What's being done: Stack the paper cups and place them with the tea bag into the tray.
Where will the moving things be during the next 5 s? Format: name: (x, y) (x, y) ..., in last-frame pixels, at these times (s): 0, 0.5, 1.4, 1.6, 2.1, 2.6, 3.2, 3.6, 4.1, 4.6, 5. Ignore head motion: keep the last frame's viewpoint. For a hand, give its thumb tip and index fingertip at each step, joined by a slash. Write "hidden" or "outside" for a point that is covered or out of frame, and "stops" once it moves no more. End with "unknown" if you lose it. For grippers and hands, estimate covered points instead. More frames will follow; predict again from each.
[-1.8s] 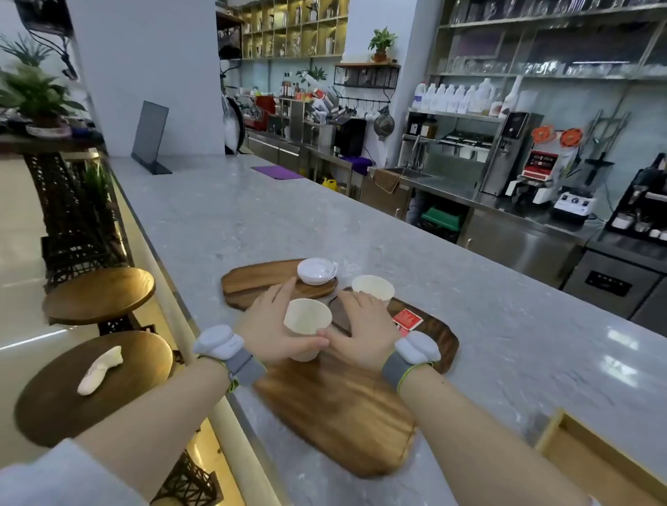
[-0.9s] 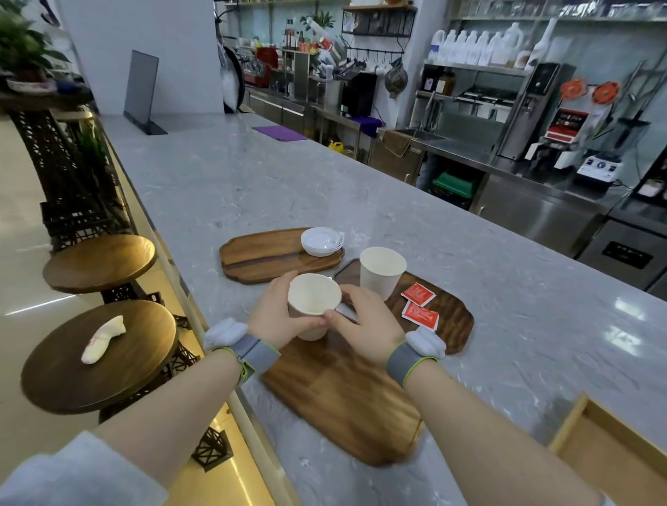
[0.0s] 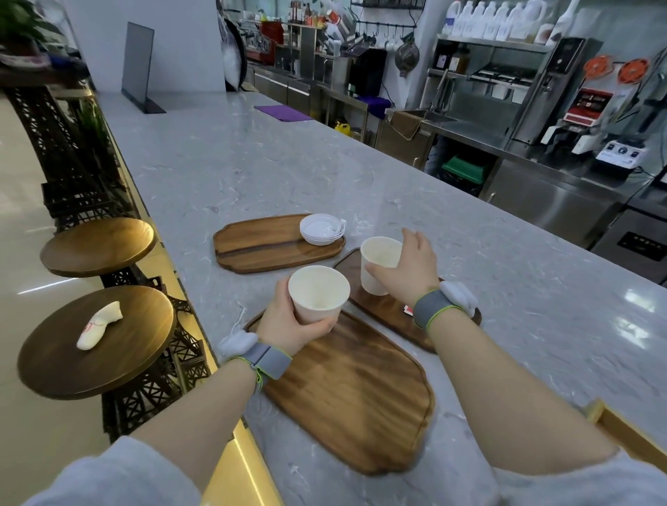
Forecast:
white paper cup: (318, 296) (318, 295) (310, 311) (307, 312) (317, 313) (318, 313) (317, 311) (317, 310) (318, 311) (319, 312) (326, 323)
white paper cup: (379, 262) (379, 258) (319, 284) (318, 284) (320, 285) (319, 285) (319, 282) (320, 282) (320, 283) (320, 283) (330, 292)
red tea bags: (407, 310) (407, 310) (407, 310) (407, 310) (418, 296) (420, 300) (421, 287) (420, 290) (402, 285) (406, 291) (429, 312)
left hand: (336, 318)/(304, 275) (334, 320)/(303, 275) (333, 320)/(305, 279) (332, 321)/(304, 278) (334, 320)/(305, 275) (334, 320)/(305, 275) (334, 318)/(306, 274) (336, 320)/(306, 275) (334, 319)/(306, 277) (336, 320)/(305, 276) (342, 335)/(315, 282)
right hand: (367, 260)/(403, 228) (365, 256)/(403, 227) (314, 302)/(334, 260) (313, 304)/(331, 268) (421, 304)/(426, 301) (414, 318)/(425, 297) (428, 287)/(417, 275) (423, 291)/(418, 278) (402, 290)/(399, 272) (405, 300)/(402, 284) (435, 315)/(422, 299)

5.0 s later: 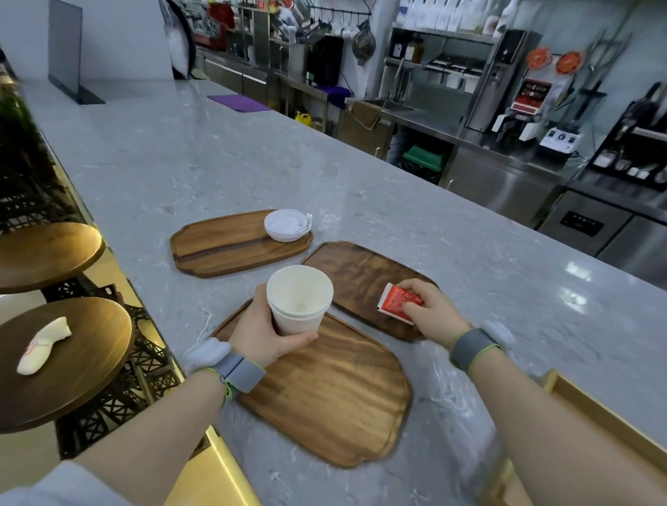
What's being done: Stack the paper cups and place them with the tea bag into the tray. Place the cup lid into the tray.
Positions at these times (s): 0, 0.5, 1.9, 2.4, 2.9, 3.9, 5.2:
white paper cup: (298, 322) (348, 335) (610, 441) (618, 444) (610, 441) stops
white paper cup: (300, 291) (355, 303) (638, 418) stops
red tea bags: (399, 303) (493, 348) outside outside outside stops
left hand: (315, 333)/(283, 282) (366, 347)/(339, 289) (622, 464)/(579, 378) (629, 475)/(586, 369) (575, 413)/(531, 338) (326, 276)/(305, 246) (269, 219)/(257, 215)
right hand: (404, 304)/(391, 289) (497, 349)/(485, 332) outside outside outside (371, 268)/(385, 259) (302, 220)/(313, 222)

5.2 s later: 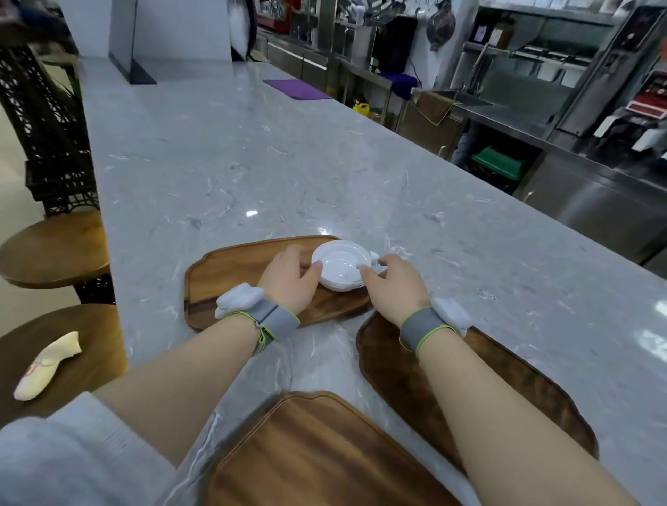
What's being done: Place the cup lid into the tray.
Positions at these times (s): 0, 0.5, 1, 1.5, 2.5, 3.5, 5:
white plastic cup lids: (342, 264) (341, 269) (328, 297) (341, 388) outside outside outside
left hand: (318, 259)/(302, 248) (319, 264)/(301, 245) (301, 291)/(292, 281) (307, 372)/(306, 357) outside outside outside/(323, 476)
right hand: (364, 264)/(377, 264) (367, 274)/(373, 267) (360, 303)/(363, 290) (378, 398)/(386, 366) outside outside outside

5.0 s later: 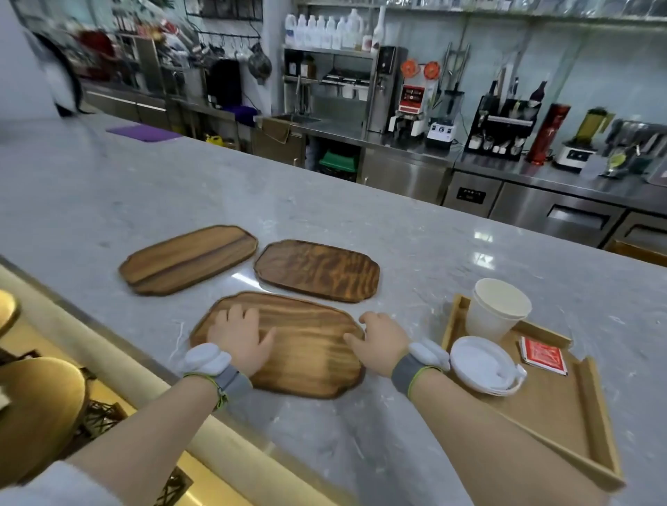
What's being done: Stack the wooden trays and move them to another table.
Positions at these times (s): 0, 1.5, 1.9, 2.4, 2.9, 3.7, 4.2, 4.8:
light brown wooden tray: (287, 343) (297, 318) (311, 284) (318, 274) (318, 271) (320, 270) (320, 268) (322, 255)
left hand: (274, 325)/(255, 314) (262, 301)/(215, 306) (269, 267)/(238, 271) (280, 258)/(254, 261) (283, 252)/(258, 255) (284, 252)/(261, 256) (275, 261)/(261, 253) (212, 275)/(198, 261)
right hand: (344, 332)/(361, 323) (336, 311)/(368, 302) (348, 276)/(376, 273) (350, 268)/(375, 269) (353, 259)/(379, 263) (353, 265)/(383, 266) (357, 264)/(381, 265) (270, 268)/(270, 253)

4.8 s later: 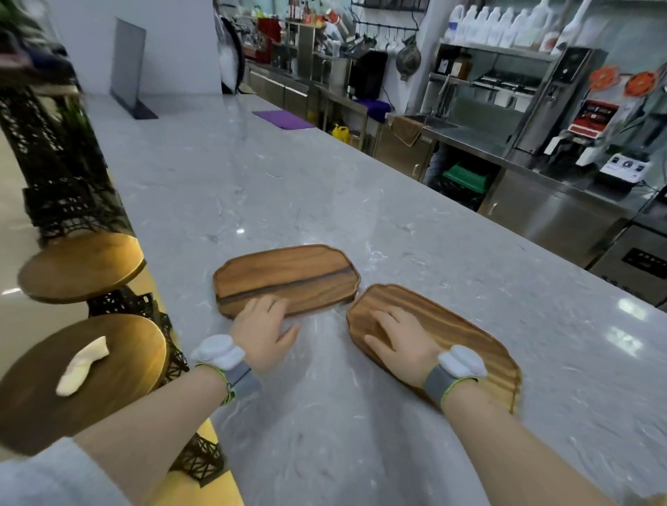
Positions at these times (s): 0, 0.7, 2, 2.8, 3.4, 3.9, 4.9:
wooden tray with dark stripe: (287, 281) (286, 283) (289, 278) (368, 304) (416, 342) (429, 352) (427, 348)
left hand: (297, 322)/(287, 296) (253, 289)/(225, 267) (253, 261)/(211, 249) (322, 270)/(297, 255) (375, 298)/(355, 281) (383, 304)/(366, 289) (401, 297)/(362, 297)
right hand: (366, 334)/(371, 309) (322, 283)/(343, 264) (328, 259)/(359, 252) (416, 292)/(452, 295) (468, 340)/(508, 355) (481, 356)/(519, 373) (488, 363)/(509, 394)

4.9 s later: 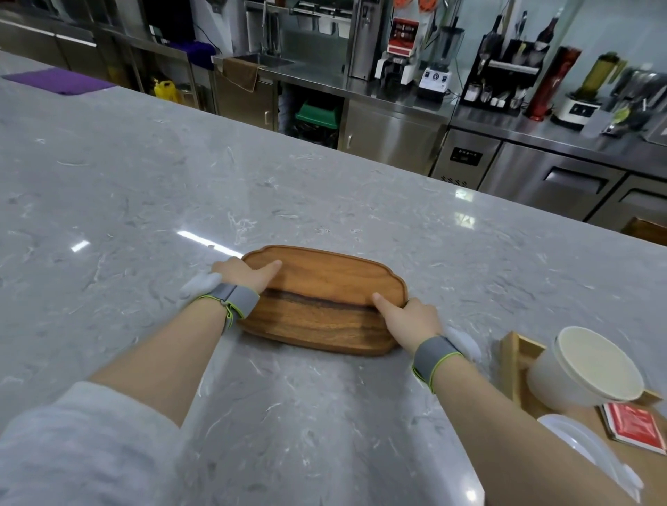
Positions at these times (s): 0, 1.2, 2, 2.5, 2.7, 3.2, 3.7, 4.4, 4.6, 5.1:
light brown wooden tray: hidden hidden hidden hidden hidden (30, 230) outside (5, 250) hidden hidden
wooden tray with dark stripe: (321, 300) (220, 314) (167, 324) (169, 321) (165, 322) (155, 300) (146, 300) (154, 310) (157, 309) (147, 317)
left hand: (278, 262)/(239, 276) (157, 299)/(114, 322) (86, 313)/(48, 352) (87, 310)/(48, 340) (77, 310)/(61, 335) (55, 293)/(27, 293) (56, 300)/(4, 291) (54, 312)/(8, 303) (52, 305)/(8, 303) (21, 312)/outside
right hand: (374, 292)/(399, 308) (271, 287)/(296, 290) (211, 287)/(251, 291) (211, 288)/(243, 286) (205, 288)/(237, 281) (209, 271)/(237, 243) (207, 283)/(235, 240) (212, 286)/(240, 244) (215, 277)/(246, 247) (204, 274)/(235, 261)

